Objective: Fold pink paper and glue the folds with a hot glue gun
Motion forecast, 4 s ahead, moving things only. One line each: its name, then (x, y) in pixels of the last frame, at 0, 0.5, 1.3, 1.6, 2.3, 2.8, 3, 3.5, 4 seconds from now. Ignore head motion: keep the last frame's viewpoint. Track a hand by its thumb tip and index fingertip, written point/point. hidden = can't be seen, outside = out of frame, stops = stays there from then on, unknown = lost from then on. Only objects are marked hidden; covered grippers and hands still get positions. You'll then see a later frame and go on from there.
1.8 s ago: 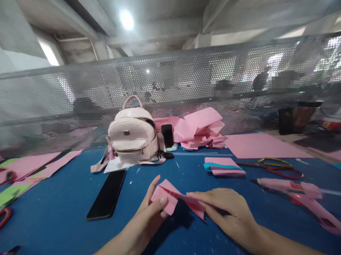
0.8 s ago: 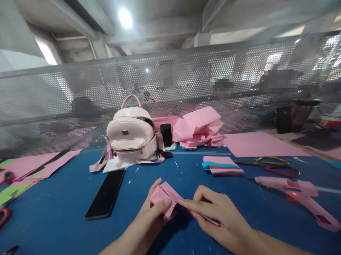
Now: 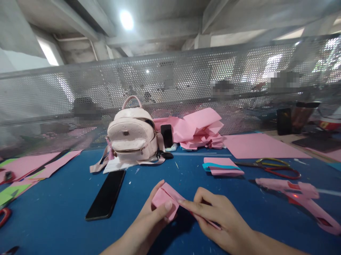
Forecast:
folded pink paper piece: (171, 198) (172, 201) (170, 207) (170, 209) (171, 210) (172, 212) (172, 213) (173, 216) (174, 219)
left hand: (169, 199)/(163, 178) (176, 210)/(167, 178) (167, 206)/(170, 182) (169, 207)/(170, 185) (167, 210)/(171, 186) (167, 215)/(172, 189) (167, 215)/(171, 189) (170, 218)/(173, 192) (174, 221)/(174, 196)
right hand: (197, 210)/(177, 201) (196, 219)/(179, 204) (196, 230)/(174, 209) (197, 234)/(174, 215) (199, 233)/(183, 219) (203, 229)/(183, 229) (204, 228)/(184, 227) (204, 240)/(185, 232) (203, 245)/(184, 232)

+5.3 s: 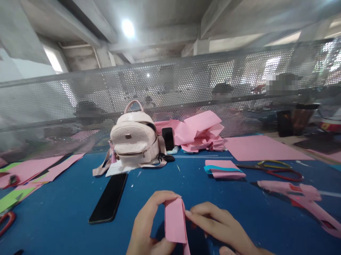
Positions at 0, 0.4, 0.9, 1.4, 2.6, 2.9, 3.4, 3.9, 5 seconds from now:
left hand: (172, 224)/(177, 200) (175, 227)/(179, 203) (174, 227)/(178, 204) (174, 228)/(182, 211) (176, 226)/(183, 211) (178, 228)/(184, 213) (177, 228)/(183, 211) (179, 229)/(184, 211) (174, 227)/(182, 217)

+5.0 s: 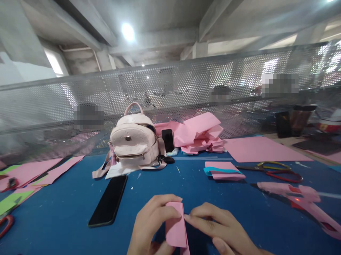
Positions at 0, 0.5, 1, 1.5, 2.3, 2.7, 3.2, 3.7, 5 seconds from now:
folded pink paper piece: (177, 227) (175, 225) (175, 225) (186, 239) (192, 208) (193, 217) stops
left hand: (173, 229)/(181, 219) (171, 225)/(179, 216) (169, 221)/(178, 215) (181, 231)/(185, 236) (184, 224)/(179, 211) (184, 224)/(183, 229) (180, 226)/(184, 228) (179, 222)/(182, 224) (180, 224)/(189, 229)
right hand: (212, 246)/(188, 220) outside/(187, 228) (206, 246)/(186, 233) outside/(180, 211) (199, 214)/(191, 196) (194, 229)/(188, 208) (194, 230)/(187, 210) (194, 227)/(187, 207) (193, 230)/(188, 212)

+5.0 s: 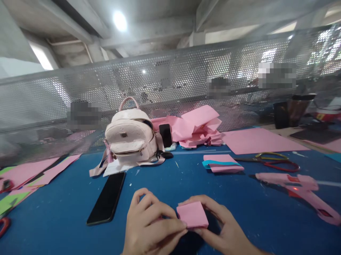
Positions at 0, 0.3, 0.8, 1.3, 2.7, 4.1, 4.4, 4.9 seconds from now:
folded pink paper piece: (192, 215) (191, 218) (193, 218) (190, 216) (189, 221) (190, 227) stops
left hand: (178, 221)/(187, 226) (178, 219)/(185, 227) (185, 218)/(188, 224) (178, 210)/(184, 223) (187, 222)/(192, 231) (190, 229)/(193, 240) (189, 229)/(194, 242) (191, 231)/(194, 242)
right hand: (192, 226)/(187, 207) (193, 230)/(185, 209) (192, 229)/(182, 209) (189, 231)/(182, 206) (188, 241)/(180, 210) (187, 244)/(179, 213) (189, 244)/(180, 215) (189, 245)/(179, 216)

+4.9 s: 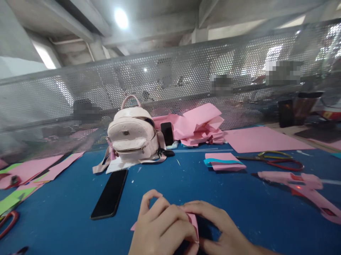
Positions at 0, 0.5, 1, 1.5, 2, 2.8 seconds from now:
folded pink paper piece: (193, 223) (193, 223) (188, 209) (190, 207) (188, 210) (185, 207)
left hand: (192, 226)/(195, 236) (194, 224)/(197, 238) (179, 205)/(181, 204) (177, 204)/(183, 218) (177, 207)/(193, 216) (178, 206)/(183, 210)
right hand: (190, 239)/(180, 212) (190, 239)/(180, 211) (197, 220)/(191, 199) (194, 219)/(187, 193) (194, 216)/(187, 196) (196, 232)/(185, 208)

